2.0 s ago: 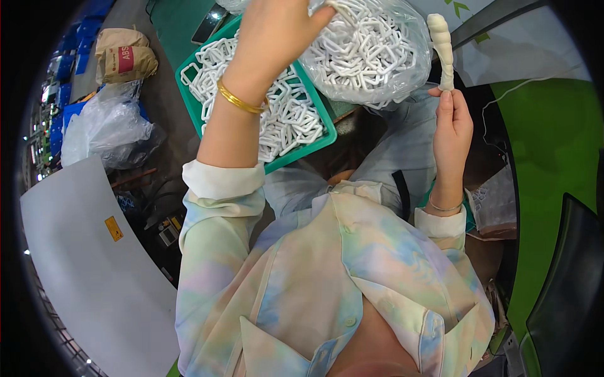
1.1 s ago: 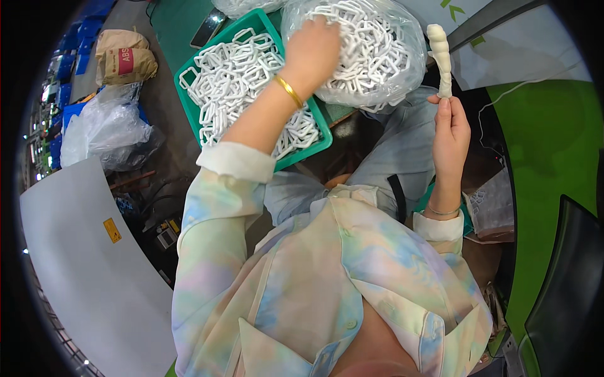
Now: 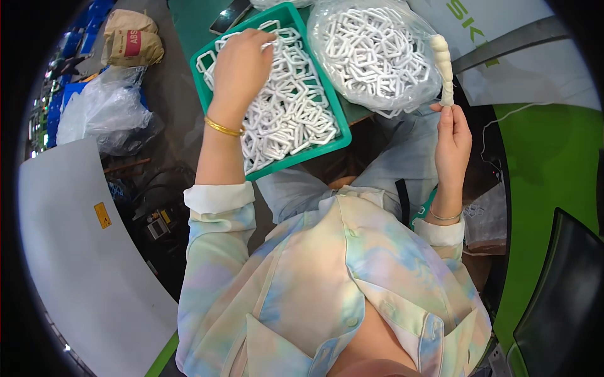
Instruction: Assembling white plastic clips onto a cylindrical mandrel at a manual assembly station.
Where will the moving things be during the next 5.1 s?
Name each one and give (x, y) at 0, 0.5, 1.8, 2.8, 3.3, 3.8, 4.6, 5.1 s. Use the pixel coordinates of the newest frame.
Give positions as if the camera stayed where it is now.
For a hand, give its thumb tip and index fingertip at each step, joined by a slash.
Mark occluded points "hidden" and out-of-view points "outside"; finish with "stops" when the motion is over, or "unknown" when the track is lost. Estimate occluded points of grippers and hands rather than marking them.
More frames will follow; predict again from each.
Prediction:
cream tape-wrapped mandrel stick: (444, 72) (410, 69) (316, 44) (341, 71) (338, 54) (337, 97) (390, 45) (386, 61)
bunch of white plastic clips: hidden hidden (292, 86) (303, 84) (318, 86) (302, 92) (343, 92) (339, 86)
left hand: (270, 47)/(277, 35) (276, 65)/(270, 46) (296, 86)/(297, 72) (302, 74)/(308, 57) (322, 92)/(327, 74) (312, 70)/(322, 70) (346, 75)/(366, 66) (344, 75)/(356, 59)
right hand: (446, 106)/(433, 107) (418, 106)/(405, 110) (316, 89)/(329, 65) (338, 121)/(343, 104) (342, 114)/(347, 98) (372, 121)/(369, 120) (367, 94)/(385, 78) (398, 104)/(395, 99)

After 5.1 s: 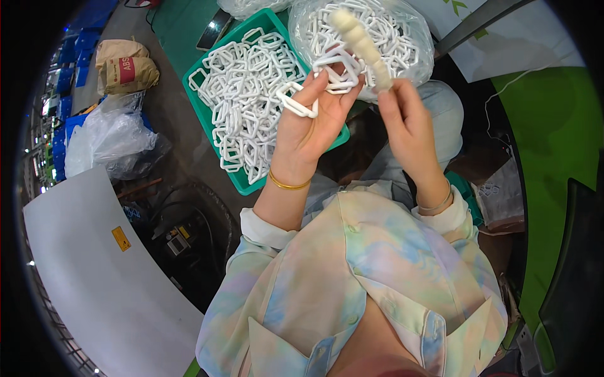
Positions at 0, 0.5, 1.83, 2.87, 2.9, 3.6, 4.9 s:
cream tape-wrapped mandrel stick: (365, 49) (338, 96) (430, 42) outside outside outside (469, 33)
bunch of white plastic clips: (322, 83) (327, 68) hidden hidden hidden hidden hidden
left hand: (324, 71)/(334, 53) (323, 57)/(342, 39) (309, 10)/outside (383, 29)/(369, 5) (386, 27)/(371, 4) (354, 31)/(349, 14) (343, 70)/(353, 56)
right hand: (386, 91)/(383, 86) (373, 125)/(371, 128) (417, 60)/(413, 64) (422, 22)/(412, 18) (422, 18)/(411, 14) (441, 26)/(431, 19) (461, 64)/(461, 57)

